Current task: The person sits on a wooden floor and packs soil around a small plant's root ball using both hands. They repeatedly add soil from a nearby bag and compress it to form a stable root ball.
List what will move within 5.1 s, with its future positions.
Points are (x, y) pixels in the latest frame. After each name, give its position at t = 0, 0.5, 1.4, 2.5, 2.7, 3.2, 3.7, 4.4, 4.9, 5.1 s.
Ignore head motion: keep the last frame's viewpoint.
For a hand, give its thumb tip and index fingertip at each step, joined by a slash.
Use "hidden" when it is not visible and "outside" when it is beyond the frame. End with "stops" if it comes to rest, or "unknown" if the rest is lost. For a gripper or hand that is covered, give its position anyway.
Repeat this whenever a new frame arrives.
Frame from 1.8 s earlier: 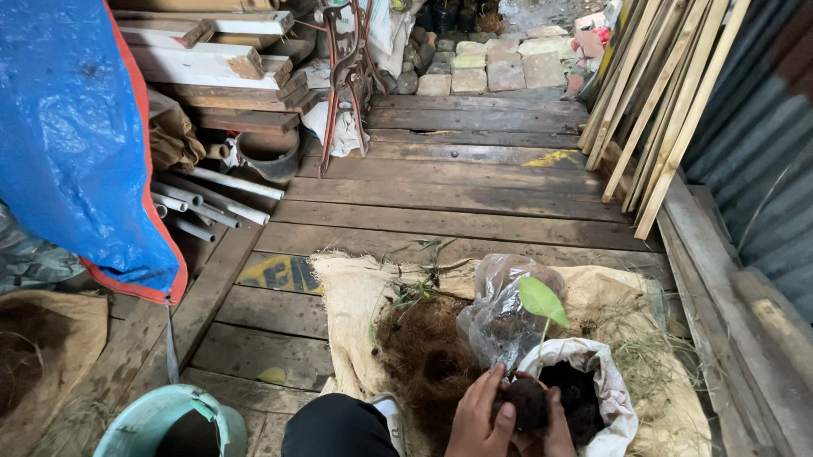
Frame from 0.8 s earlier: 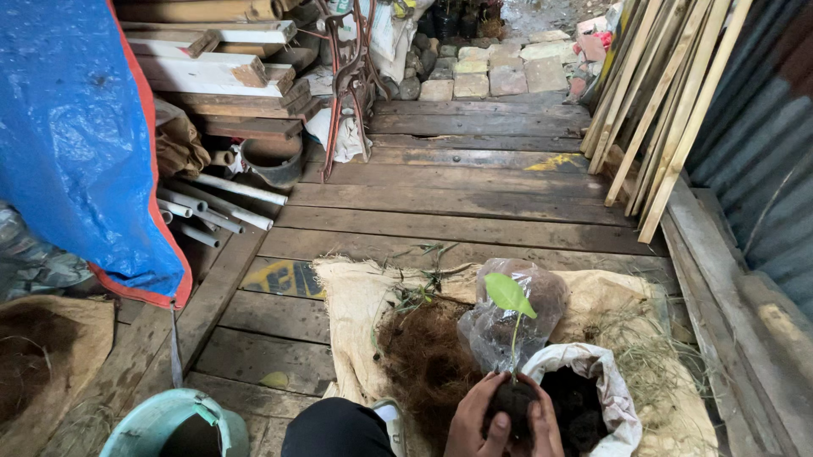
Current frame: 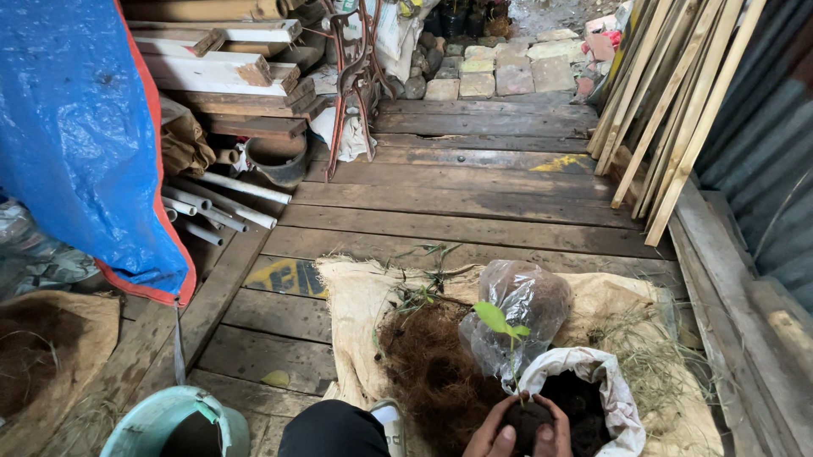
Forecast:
seedling with soil root ball: (527, 424) (521, 423) (514, 421) (503, 417) (502, 419) (511, 428) (502, 422) (521, 413) (514, 413) (519, 418)
left hand: (509, 417)/(521, 396) (505, 418)/(509, 389) (496, 411)/(506, 396) (505, 414)/(495, 391) (499, 414)/(494, 391) (507, 421)/(503, 390) (506, 416)/(476, 376) (491, 404)/(482, 378) (505, 416)/(499, 382) (509, 413)/(492, 376)
right hand: (546, 416)/(541, 384) (531, 422)/(535, 391) (532, 434)/(537, 387) (540, 433)/(516, 380) (548, 436)/(516, 379) (553, 425)/(519, 382) (540, 419)/(512, 384) (536, 412)/(537, 389) (535, 419)/(523, 388) (556, 417)/(530, 390)

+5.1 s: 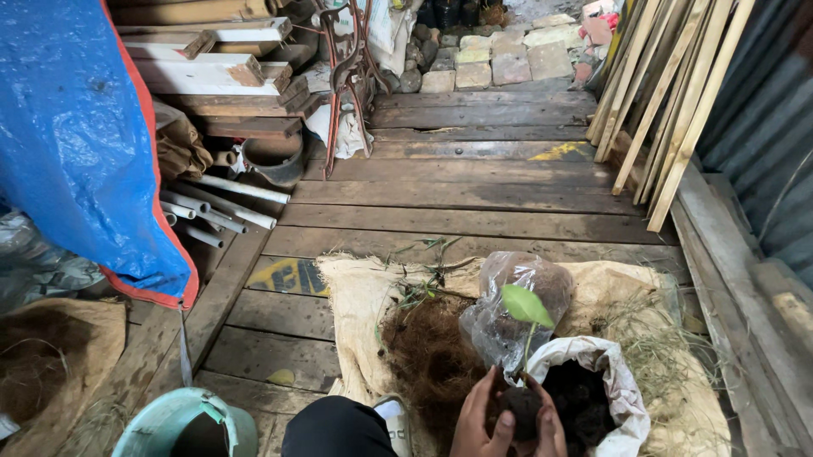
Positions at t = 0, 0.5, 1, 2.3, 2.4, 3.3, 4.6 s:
seedling with soil root ball: (518, 410) (533, 410) (541, 420) (542, 401) (526, 402) (493, 413) (519, 422)
left hand: (505, 405)/(490, 370) (531, 432)/(517, 385) (532, 442)/(524, 394) (524, 431)/(511, 382) (515, 425)/(499, 378) (484, 393)/(495, 395) (501, 410)/(498, 377)
right hand: (556, 408)/(530, 383) (556, 404)/(540, 386) (548, 413)/(542, 386) (566, 402)/(552, 378) (561, 413)/(538, 375) (501, 426)/(507, 386) (510, 416)/(525, 399)

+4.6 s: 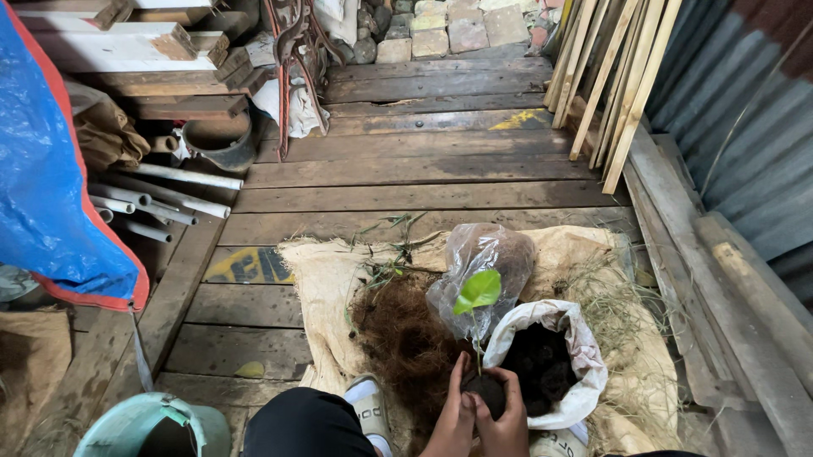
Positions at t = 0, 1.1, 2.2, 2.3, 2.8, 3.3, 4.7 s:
seedling with soil root ball: (483, 396) (504, 388) (487, 380) (486, 379) (484, 391) (482, 396) (489, 386)
left hand: (463, 388)/(462, 354) (483, 396)/(480, 372) (490, 412)/(469, 358) (488, 411)/(470, 361) (498, 424)/(472, 367) stops
right hand: (474, 391)/(489, 372) (506, 380)/(509, 365) (502, 387)/(501, 362) (508, 387)/(502, 362) (512, 378)/(499, 364) (503, 382)/(495, 366) (511, 382)/(502, 361)

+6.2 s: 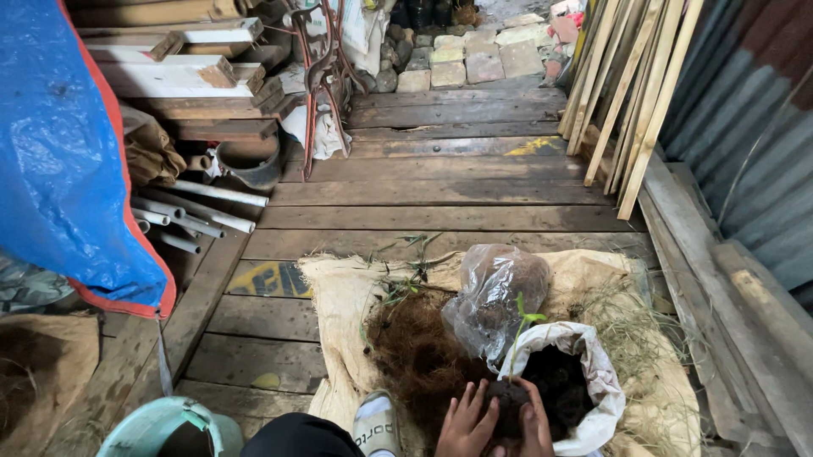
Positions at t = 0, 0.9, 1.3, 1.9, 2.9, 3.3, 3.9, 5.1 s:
seedling with soil root ball: (507, 408) (484, 395) (491, 397) (493, 401) (495, 394) (499, 391) (500, 391) (537, 394)
left hand: (500, 437)/(499, 399) (480, 420)/(460, 387) (483, 419)/(465, 385) (487, 427)/(469, 393) (490, 427)/(468, 379) (493, 417)/(468, 379) (494, 419)/(468, 377) (508, 426)/(518, 401)
right hand: (531, 405)/(512, 379) (514, 403)/(495, 376) (507, 401)/(505, 382) (505, 414)/(506, 383) (500, 403)/(510, 373) (514, 401)/(515, 370) (518, 405)/(518, 371) (538, 387)/(546, 374)

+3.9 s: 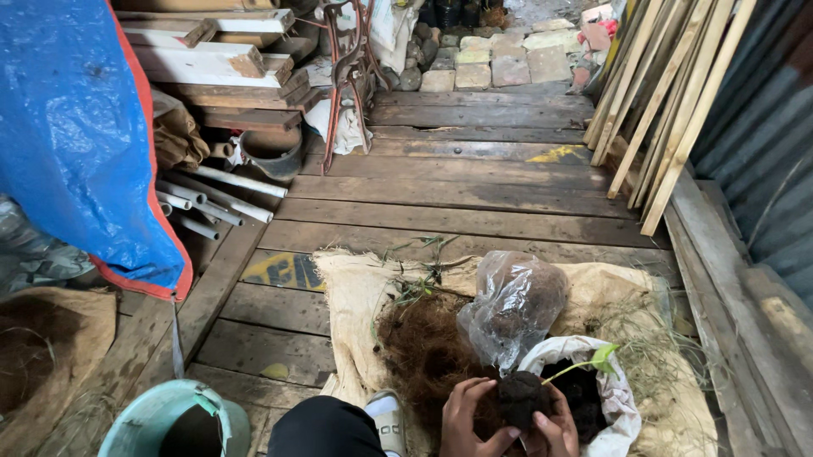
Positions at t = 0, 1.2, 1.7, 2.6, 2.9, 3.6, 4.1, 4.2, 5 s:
seedling with soil root ball: (522, 399) (558, 405) (528, 407) (516, 417) (522, 410) (522, 417) (497, 386) (482, 381) (469, 345)
left hand: (518, 427)/(491, 382) (529, 435)/(540, 410) (485, 396)/(499, 382) (514, 420)/(499, 388) (518, 427)/(505, 386) (525, 436)/(515, 388) (495, 408)/(485, 352) (468, 377)/(493, 350) (461, 329)/(484, 313)
right hand: (538, 414)/(539, 380) (560, 398)/(568, 385) (521, 411)/(539, 385) (539, 405)/(527, 386) (560, 407)/(530, 385) (563, 413)/(535, 367) (594, 410)/(549, 359) (604, 406)/(544, 365) (564, 374)/(530, 347)

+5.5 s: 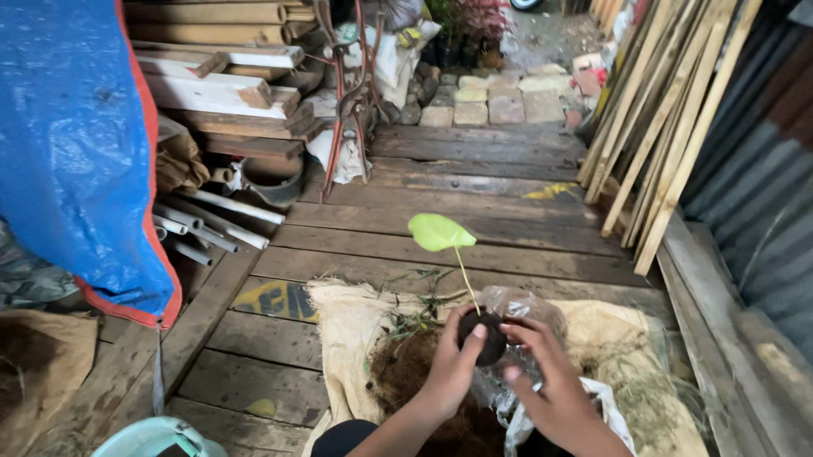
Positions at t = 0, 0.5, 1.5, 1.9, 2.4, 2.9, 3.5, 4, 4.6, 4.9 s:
seedling with soil root ball: (481, 336) (496, 360) (490, 376) (494, 380) (507, 376) (505, 386) (502, 381) (506, 374) (508, 341) (522, 335)
left hand: (482, 326)/(484, 311) (482, 351)/(489, 329) (498, 393)/(486, 346) (501, 393)/(491, 354) (495, 376)/(496, 343) (497, 384)/(507, 360) (503, 382)/(502, 354) (508, 388)/(496, 352) (502, 366)/(482, 321) (523, 374)/(503, 327)
right hand: (505, 367)/(506, 327) (490, 399)/(517, 337) (498, 417)/(519, 352) (495, 416)/(511, 358) (507, 410)/(524, 350) (517, 412)/(513, 360) (501, 423)/(519, 351) (508, 416)/(523, 343) (518, 371)/(524, 322) (547, 338)/(525, 316)

